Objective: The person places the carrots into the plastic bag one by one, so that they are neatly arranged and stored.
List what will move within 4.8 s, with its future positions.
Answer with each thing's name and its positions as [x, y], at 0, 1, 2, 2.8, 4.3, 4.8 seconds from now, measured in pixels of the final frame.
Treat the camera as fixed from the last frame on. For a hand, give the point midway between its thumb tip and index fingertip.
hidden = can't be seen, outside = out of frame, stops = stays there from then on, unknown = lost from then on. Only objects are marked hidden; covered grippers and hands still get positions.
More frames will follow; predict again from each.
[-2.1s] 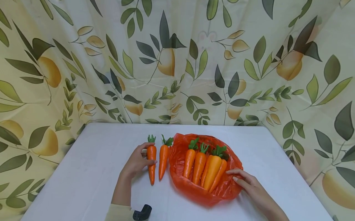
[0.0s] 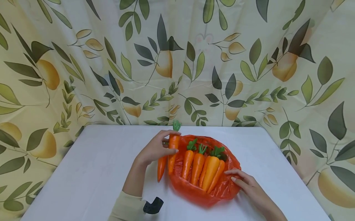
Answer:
orange carrot with spiky green stems: [173, 152] [190, 156] [201, 163] [202, 166] stops
left hand: [185, 142] [203, 145] [214, 156] [216, 162] [215, 161] [212, 157]

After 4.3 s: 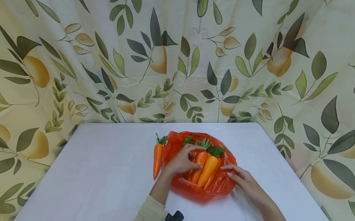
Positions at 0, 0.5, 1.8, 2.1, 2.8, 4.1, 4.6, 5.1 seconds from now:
orange carrot with leafy green top: [158, 158] [158, 158] [158, 158] [158, 158] [152, 162] [145, 159] stops
left hand: [210, 158] [207, 154] [187, 146] [178, 144] [169, 141] [157, 149] stops

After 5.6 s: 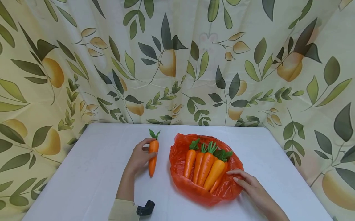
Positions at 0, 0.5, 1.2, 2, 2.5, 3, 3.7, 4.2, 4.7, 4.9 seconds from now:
orange carrot with leafy green top: [153, 156] [154, 152] [159, 145] [172, 142] [182, 145] [192, 150] [195, 160] [195, 163] stops
left hand: [163, 146] [164, 142] [169, 135] [183, 132] [193, 134] [203, 140] [207, 153] [206, 157] stops

